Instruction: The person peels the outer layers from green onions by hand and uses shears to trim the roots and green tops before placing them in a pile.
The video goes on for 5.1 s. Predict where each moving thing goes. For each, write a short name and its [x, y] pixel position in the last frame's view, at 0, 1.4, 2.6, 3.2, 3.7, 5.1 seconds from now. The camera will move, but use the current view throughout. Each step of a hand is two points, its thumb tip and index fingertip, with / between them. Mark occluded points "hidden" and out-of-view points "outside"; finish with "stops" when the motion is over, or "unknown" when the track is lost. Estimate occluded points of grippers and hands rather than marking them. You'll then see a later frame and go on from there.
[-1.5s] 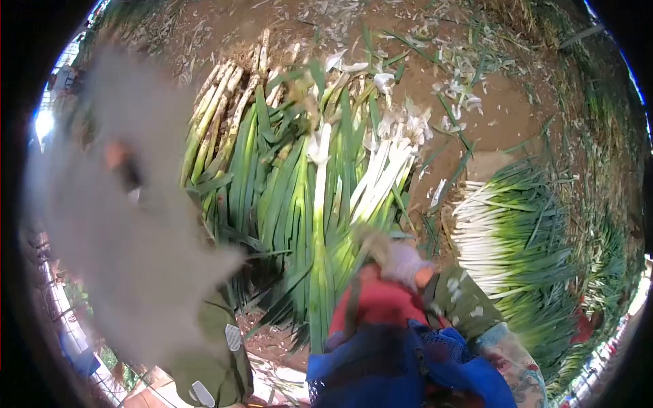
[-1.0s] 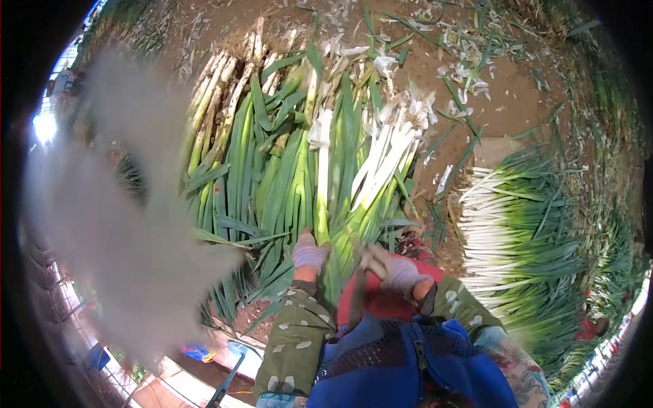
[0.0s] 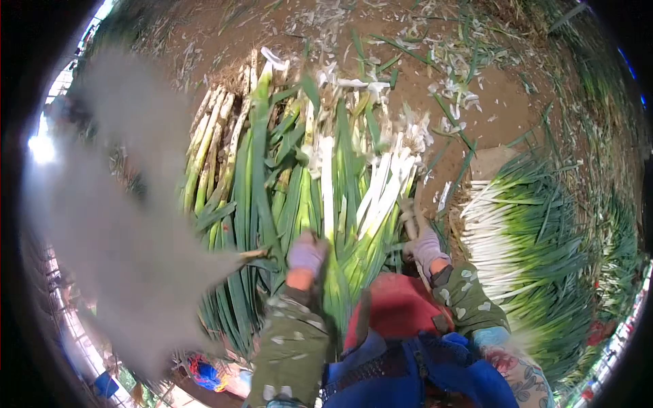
metal shears: [410, 219] [385, 244] [368, 309] [344, 209] [364, 281] [402, 230]
thick green onion: hidden [311, 177] [319, 255] [317, 253] [321, 254] [333, 227]
left hand: [322, 235]/[309, 228] [318, 208]/[302, 201] [329, 283]/[311, 265] [328, 291]/[310, 268] [330, 282]/[304, 258] [348, 286]/[316, 246]
right hand: [393, 258]/[382, 228] [391, 273]/[386, 239] [394, 324]/[376, 287] [349, 229]/[347, 199] [391, 318]/[375, 279] [394, 255]/[388, 222]

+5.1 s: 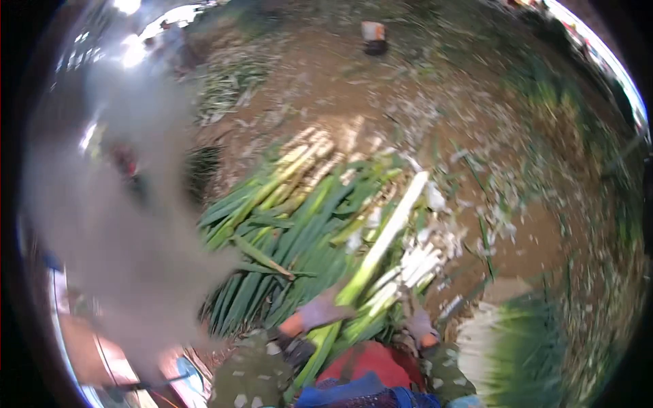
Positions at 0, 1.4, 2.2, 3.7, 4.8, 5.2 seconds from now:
metal shears: [408, 304] [382, 346] [377, 287] [386, 306] [373, 348] [405, 299]
green onion: hidden [348, 284] [349, 291] [361, 291] [353, 298] [374, 303]
left hand: [356, 314]/[345, 279] [343, 312]/[332, 304] [337, 304]/[339, 312] [355, 316]/[346, 295] [354, 313]/[354, 307] [362, 329]/[355, 306]
right hand: [393, 321]/[401, 293] [385, 366]/[384, 338] [378, 305]/[384, 277] [383, 327]/[393, 299] [385, 356]/[384, 334] [396, 314]/[402, 291]

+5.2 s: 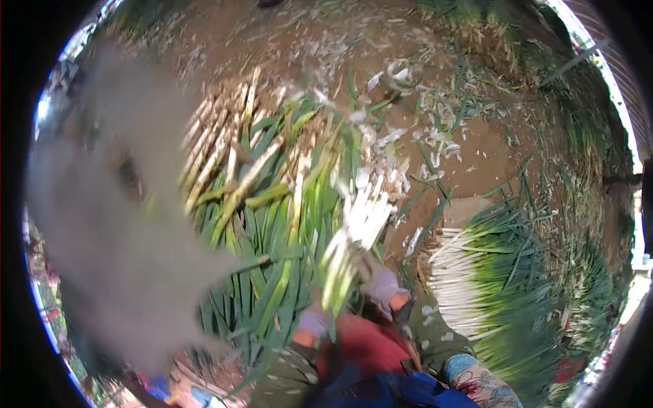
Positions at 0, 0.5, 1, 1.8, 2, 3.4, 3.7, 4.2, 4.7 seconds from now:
metal shears: [364, 265] [344, 286] [354, 321] [345, 316] [336, 296] [362, 314] [347, 298] [346, 307] [335, 294]
slender green onion: [296, 224] [296, 224] [296, 224] [310, 292] [311, 293] hidden hidden hidden hidden
left hand: [330, 309]/[312, 286] [300, 268]/[284, 249] [297, 303]/[287, 284] [316, 308]/[315, 294] [314, 314]/[311, 299] [308, 289]/[295, 260] [303, 298]/[293, 266] [313, 308]/[302, 278] [320, 312]/[307, 284]
right hand: [359, 285]/[357, 256] [356, 306]/[343, 281] [370, 340]/[363, 305] [350, 333]/[351, 296] [346, 311]/[341, 275] [365, 330]/[355, 302] [353, 329]/[346, 293] [352, 315]/[341, 286] [345, 291]/[340, 260]

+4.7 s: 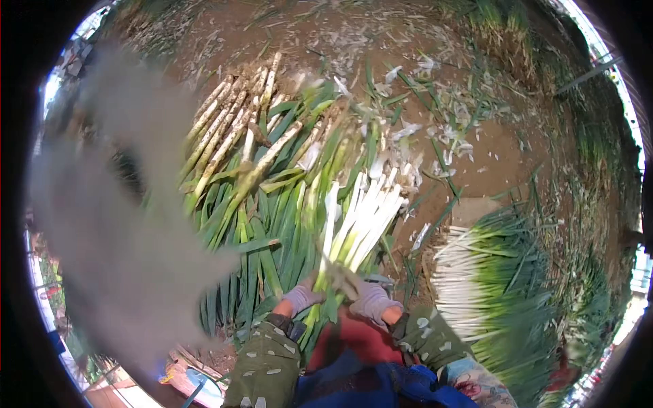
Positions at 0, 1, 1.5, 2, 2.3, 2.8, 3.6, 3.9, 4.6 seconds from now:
metal shears: [343, 280] [318, 236] [364, 284] [361, 289] [349, 288] [353, 293] [347, 233] [346, 244] [345, 330]
large green onion: [254, 176] [238, 196] [311, 260] [298, 253] [301, 268] [302, 267] [301, 271] [304, 280] [309, 272]
left hand: [326, 298]/[315, 270] [232, 216]/[221, 204] [299, 269]/[299, 256] [290, 271]/[283, 260] [299, 288]/[287, 272] [301, 292]/[289, 260] [307, 305]/[301, 278] [307, 307]/[298, 278] [305, 286]/[305, 277]
right hand: [353, 278]/[351, 247] [325, 264]/[325, 216] [360, 309]/[364, 280] [357, 306]/[347, 287] [348, 321]/[343, 295] [346, 320]/[358, 298] [348, 253]/[352, 225] [343, 270]/[348, 234] [363, 354]/[355, 327]

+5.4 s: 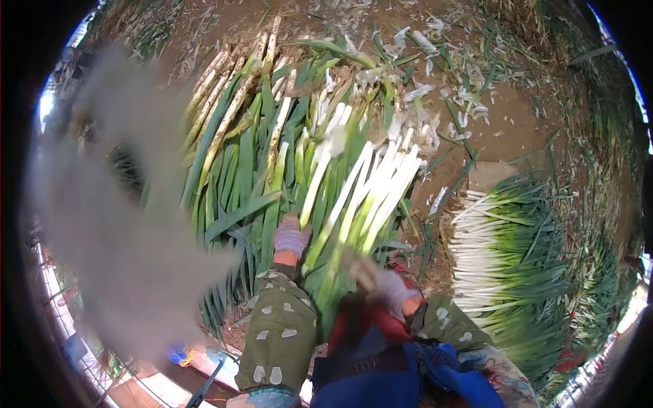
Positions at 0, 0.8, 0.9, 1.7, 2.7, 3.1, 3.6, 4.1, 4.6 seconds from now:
metal shears: [359, 268] [381, 246] [403, 219] [312, 219] [379, 293] [402, 247] [376, 275] [361, 255] [368, 256]
green onion: [309, 204] [357, 230] [359, 233] hidden hidden hidden hidden hidden hidden
green onion: hidden hidden hidden [208, 152] [331, 225] [331, 225] [325, 214] [323, 233] [336, 231]
left hand: [311, 228]/[295, 211] [354, 256]/[343, 237] [357, 258]/[348, 238] [215, 182]/[201, 168] [315, 226]/[317, 217] [310, 226]/[305, 210] [321, 246]/[308, 220] [324, 263]/[311, 225] [330, 272]/[323, 239]
right hand: [367, 291]/[355, 257] [386, 270]/[376, 224] [385, 238]/[392, 191] [332, 255]/[318, 206] [385, 305]/[375, 278] [384, 283]/[382, 253] [387, 276]/[361, 270] [371, 288]/[368, 246] [367, 262]/[364, 239]

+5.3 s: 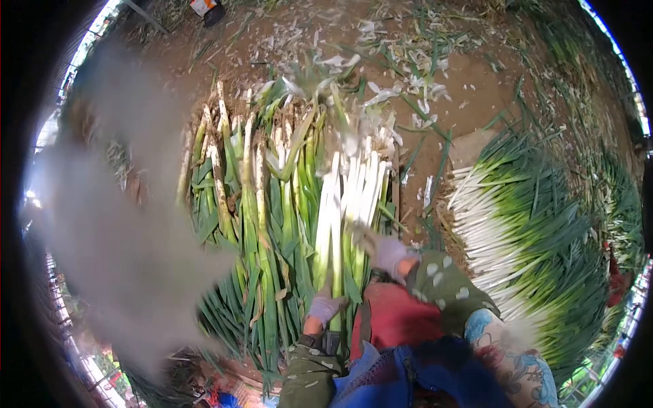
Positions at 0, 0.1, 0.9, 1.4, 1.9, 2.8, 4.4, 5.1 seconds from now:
metal shears: [363, 238] [370, 239] [312, 277] [349, 258] [339, 316] [346, 274] [343, 246] [336, 221]
green onion: [262, 235] [262, 235] [254, 241] [265, 228] [283, 251] [298, 251] hidden hidden
left hand: [344, 302]/[326, 275] [341, 295]/[322, 266] [270, 262]/[257, 256] [281, 261]/[260, 254] [297, 280]/[280, 271] [313, 281]/[291, 259] [324, 286]/[314, 271] [274, 197]/[260, 186]
right hand: [373, 258]/[367, 226] [374, 256]/[362, 226] [343, 293]/[312, 260] [366, 290]/[354, 246] [372, 327]/[346, 298] [362, 296]/[347, 258] [351, 254]/[342, 229] [350, 260]/[339, 216]

